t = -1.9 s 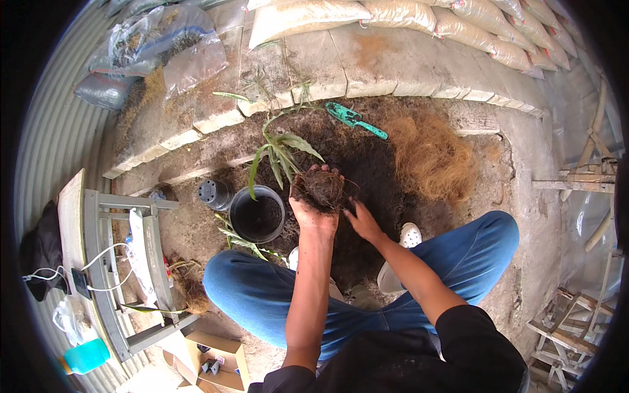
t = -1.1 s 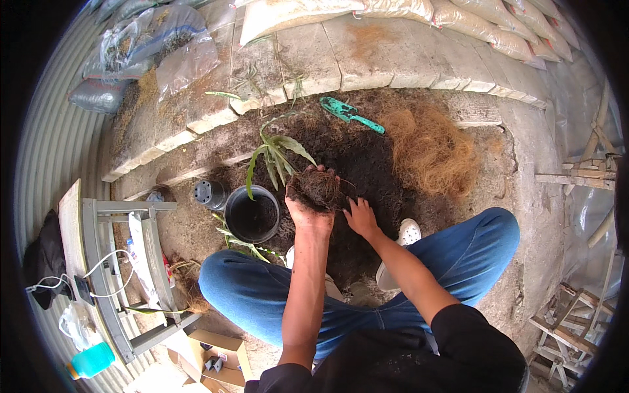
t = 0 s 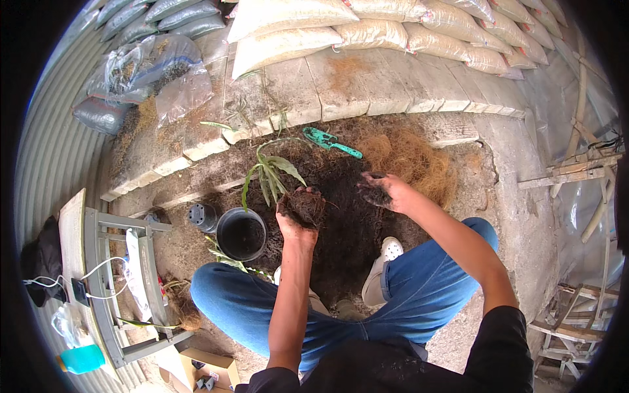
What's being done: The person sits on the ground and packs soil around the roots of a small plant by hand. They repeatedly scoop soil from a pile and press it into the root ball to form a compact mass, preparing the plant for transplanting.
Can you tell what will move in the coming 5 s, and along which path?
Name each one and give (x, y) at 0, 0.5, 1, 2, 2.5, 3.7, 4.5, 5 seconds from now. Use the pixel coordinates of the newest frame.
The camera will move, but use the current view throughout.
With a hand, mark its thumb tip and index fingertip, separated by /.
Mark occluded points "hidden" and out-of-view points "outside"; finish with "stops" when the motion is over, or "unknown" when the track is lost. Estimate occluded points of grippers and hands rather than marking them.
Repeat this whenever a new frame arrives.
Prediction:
small green plant with soil root ball: (301, 205) (303, 206) (302, 206) (303, 208) (303, 208) (327, 207) stops
left hand: (283, 195)/(299, 188) (288, 195)/(302, 188) (285, 198)/(299, 190) (288, 198)/(301, 191) (285, 198)/(299, 191) (308, 190)/(327, 188) stops
right hand: (370, 180)/(364, 175) (359, 197)/(354, 191) (345, 215)/(349, 202) (339, 225)/(339, 221) (367, 161)/(358, 160) (369, 174)/(357, 169) (367, 182)/(353, 170) (368, 180)/(352, 169)

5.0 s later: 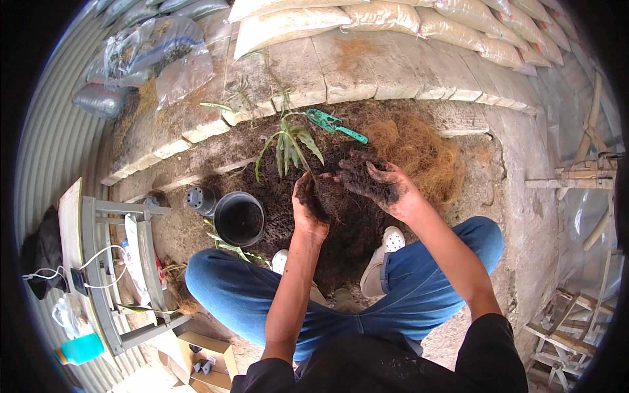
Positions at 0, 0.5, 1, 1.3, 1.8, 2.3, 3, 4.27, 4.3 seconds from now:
small green plant with soil root ball: (325, 195) (324, 195) (325, 195) (325, 195) (325, 196) (332, 197) (337, 198) (351, 199) (351, 198)
left hand: (306, 175)/(327, 176) (306, 174)/(324, 174) (306, 175)/(324, 176) (306, 175)/(323, 175) (305, 176)/(323, 176) (307, 175)/(334, 169) (308, 177)/(340, 168) (331, 186)/(349, 181) (330, 185)/(348, 179)
right hand: (371, 170)/(356, 157) (372, 160)/(361, 158) (378, 157)/(361, 164) (375, 158)/(362, 164) (378, 155)/(361, 168) (388, 155)/(363, 153) (378, 169)/(362, 161) (351, 210)/(341, 201) (350, 210)/(339, 199)

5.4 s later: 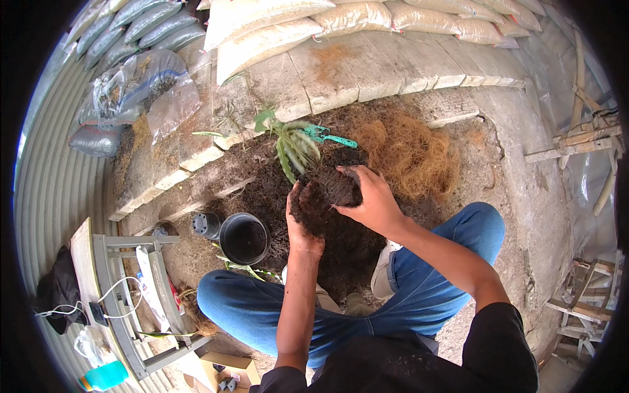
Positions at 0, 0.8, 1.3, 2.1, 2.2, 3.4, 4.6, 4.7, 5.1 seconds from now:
small green plant with soil root ball: (328, 190) (338, 204) (340, 203) (333, 202) (333, 202) (324, 202) (345, 205) (344, 199) (331, 203)
left hand: (293, 189)/(313, 178) (318, 199)/(333, 186) (317, 201)/(332, 191) (299, 192)/(326, 178) (300, 193)/(326, 179) (289, 193)/(315, 180) (362, 210)/(329, 179) (358, 208)/(316, 179) (311, 191)/(332, 177)
right hand: (340, 208)/(344, 169) (340, 226)/(328, 212) (335, 228)/(328, 216) (330, 221)/(327, 196) (330, 224)/(326, 200) (335, 193)/(333, 174) (352, 192)/(341, 200) (353, 184)/(340, 194) (334, 202)/(341, 168)

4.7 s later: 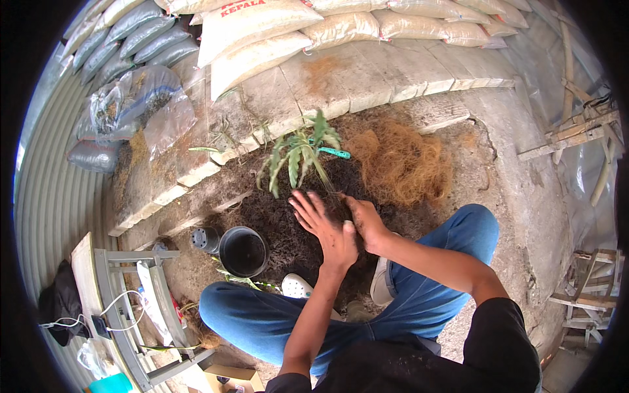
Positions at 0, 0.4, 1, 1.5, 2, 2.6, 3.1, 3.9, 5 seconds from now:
small green plant with soil root ball: (337, 209) (325, 214) (334, 223) (308, 210) (321, 199) (321, 190) (326, 204) (317, 218) (331, 217)
left hand: (350, 218)/(309, 191) (305, 203)/(325, 188) (318, 214)/(330, 208) (266, 201)/(298, 187) (274, 201)/(303, 188) (286, 199)/(302, 188) (305, 197)/(309, 187) (277, 204)/(304, 183) (316, 207)/(327, 203)
right hand: (345, 195)/(334, 205) (327, 213)/(333, 179) (332, 239)/(325, 232) (320, 237)/(310, 200) (327, 216)/(324, 184) (333, 202)/(331, 177) (324, 223)/(328, 188) (317, 239)/(319, 205) (330, 236)/(323, 224)

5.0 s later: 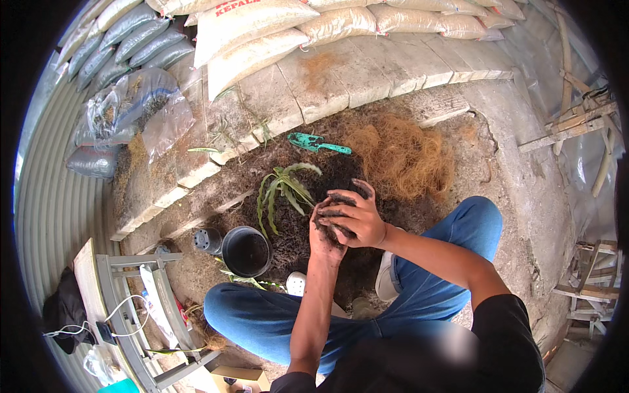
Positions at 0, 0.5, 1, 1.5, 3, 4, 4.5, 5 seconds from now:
small green plant with soil root ball: (335, 214) (237, 230) (232, 241) (228, 242) (236, 231) (243, 229) stops
left hand: (319, 204)/(331, 200) (219, 207)/(227, 210) (210, 224)/(216, 224) (207, 226)/(215, 222) (218, 216)/(225, 215) (225, 214)/(231, 212) stops
right hand: (335, 233)/(327, 221) (326, 183)/(333, 182) (317, 228)/(320, 221) (330, 211)/(334, 198) (326, 215)/(328, 208) (316, 237)/(318, 225) (319, 238)/(321, 226) (319, 242)/(320, 226)

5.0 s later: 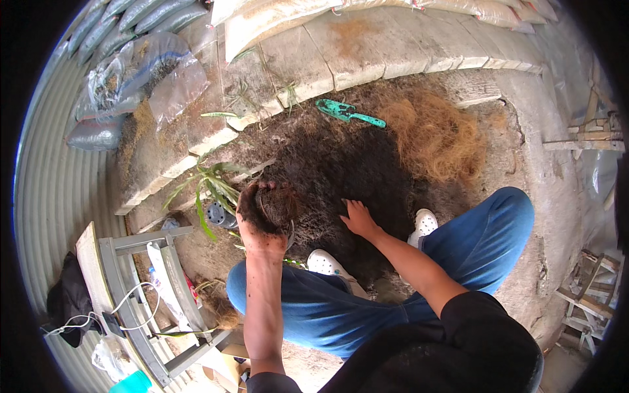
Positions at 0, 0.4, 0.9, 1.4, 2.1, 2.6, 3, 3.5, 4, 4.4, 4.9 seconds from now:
small green plant with soil root ball: (273, 205) (271, 204) (274, 205) (273, 205) (275, 203) (299, 208) (298, 206) (293, 206) stops
left hand: (252, 188)/(260, 185) (252, 186)/(260, 182) (254, 186)/(259, 185) (251, 187)/(258, 184) (255, 185)/(261, 182) (286, 181)/(298, 178) (281, 180)/(293, 173) (275, 181)/(285, 174) stops
right hand: (344, 217)/(346, 200) (352, 206)/(351, 196) (363, 188)/(368, 189) (384, 177)/(398, 171) (365, 175)/(366, 176) (359, 159)/(351, 164) (348, 199)/(354, 190) (336, 202)/(339, 191) (357, 218)/(366, 211) (371, 165)/(379, 157) (365, 192)/(378, 179)

